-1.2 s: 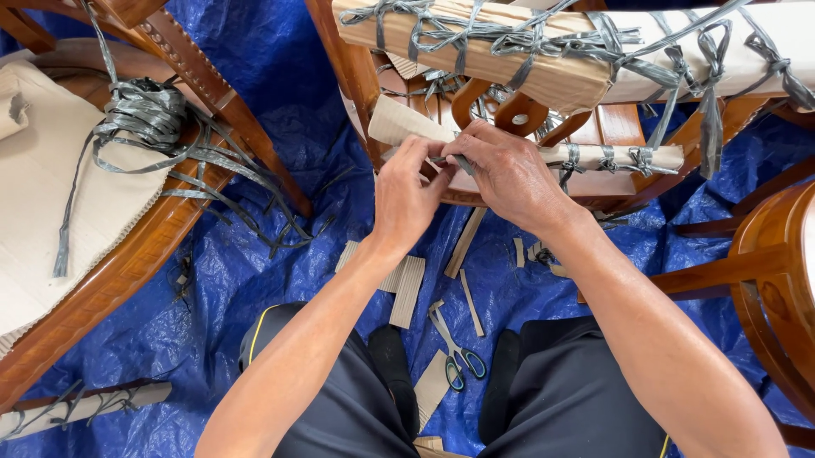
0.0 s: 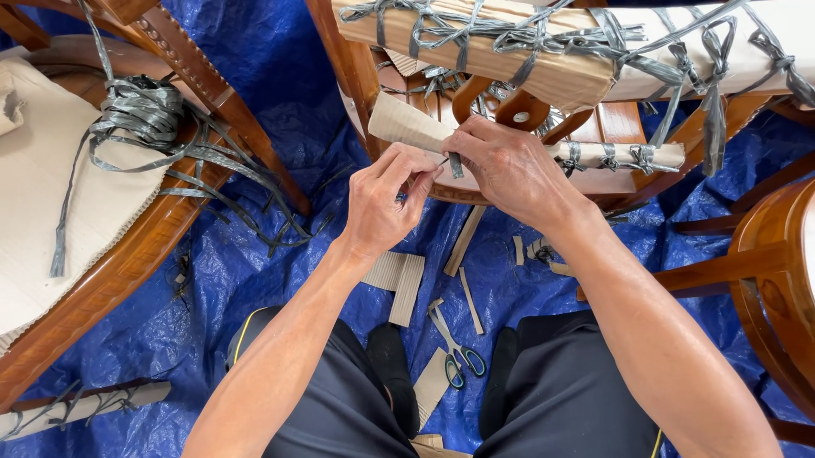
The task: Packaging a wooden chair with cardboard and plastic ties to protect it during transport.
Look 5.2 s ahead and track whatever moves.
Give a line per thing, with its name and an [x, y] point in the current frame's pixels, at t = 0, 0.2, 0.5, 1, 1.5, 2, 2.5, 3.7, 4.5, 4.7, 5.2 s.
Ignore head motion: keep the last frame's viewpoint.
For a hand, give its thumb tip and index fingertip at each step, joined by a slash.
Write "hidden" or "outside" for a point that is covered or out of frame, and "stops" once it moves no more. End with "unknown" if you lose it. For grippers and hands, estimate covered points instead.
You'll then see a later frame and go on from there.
short gray plastic tie: [453, 162] [454, 164] [457, 161] [461, 163] [450, 150] [460, 142] [456, 142] [446, 152] [452, 143] [450, 152] [448, 151]
left hand: [435, 170]/[435, 166] [445, 168]/[437, 159] [453, 171]/[452, 145] [448, 163]/[446, 155] [445, 148]/[453, 159] [435, 157]/[442, 164] [439, 159]/[441, 161] [446, 162]/[439, 160] [441, 170]/[440, 166] [434, 161]/[436, 158] [443, 153]/[443, 141]
right hand: [473, 156]/[451, 143] [476, 156]/[453, 146] [474, 155]/[453, 149] [479, 170]/[462, 157] [457, 154]/[465, 152] [482, 137]/[491, 135] [468, 148]/[467, 134] [451, 140]/[456, 134] [452, 142]/[462, 143] [453, 147]/[462, 147] [453, 154]/[457, 148]

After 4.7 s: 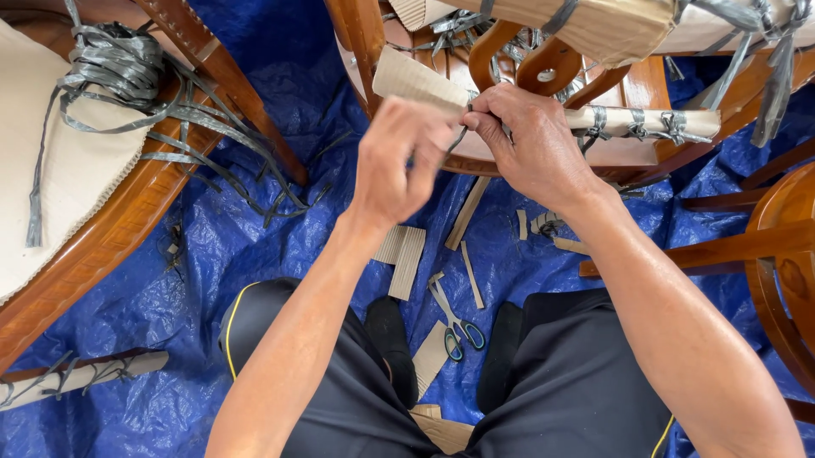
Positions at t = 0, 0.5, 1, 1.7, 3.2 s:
short gray plastic tie: [466, 122] [463, 122] [468, 115] [465, 108] [486, 133]
left hand: [447, 132]/[449, 128] [456, 124]/[457, 110] [463, 119]/[449, 116] [454, 114]/[457, 103] [277, 278]/[290, 286]
right hand: [468, 116]/[477, 117] [468, 125]/[472, 118] [474, 119]/[473, 105] [472, 114]/[482, 110] [522, 344]/[529, 347]

